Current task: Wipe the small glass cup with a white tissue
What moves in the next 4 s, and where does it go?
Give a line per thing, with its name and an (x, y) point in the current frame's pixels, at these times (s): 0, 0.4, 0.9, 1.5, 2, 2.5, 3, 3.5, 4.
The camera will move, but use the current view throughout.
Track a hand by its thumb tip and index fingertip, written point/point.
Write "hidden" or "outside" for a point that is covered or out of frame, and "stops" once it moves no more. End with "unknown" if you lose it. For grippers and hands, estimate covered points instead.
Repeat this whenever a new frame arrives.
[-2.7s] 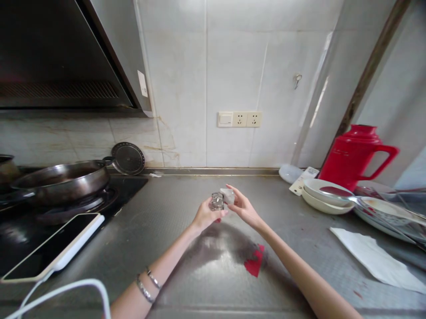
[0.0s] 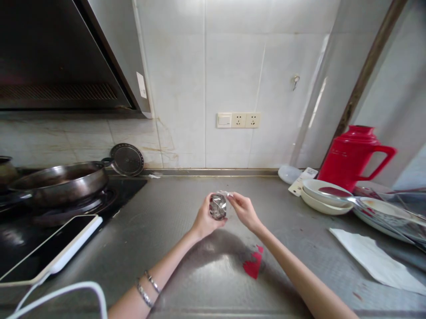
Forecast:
right hand: (227, 197)/(222, 198) (227, 200)/(220, 195) (227, 201)/(220, 197) (227, 202)/(220, 198) (227, 201)/(221, 201) (227, 199)/(223, 207) (227, 205)/(217, 203) (229, 207)/(218, 200) (226, 201)/(219, 198)

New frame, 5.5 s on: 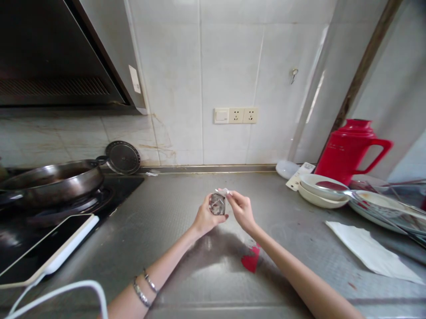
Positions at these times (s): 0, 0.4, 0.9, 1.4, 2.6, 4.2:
small folded white tissue: (222, 191) (219, 194) (219, 195) (220, 194) (210, 210) (220, 195)
right hand: (226, 195)/(219, 193) (227, 201)/(217, 194) (227, 203)/(217, 196) (228, 202)/(217, 196) (221, 214)/(208, 208) (226, 201)/(216, 197)

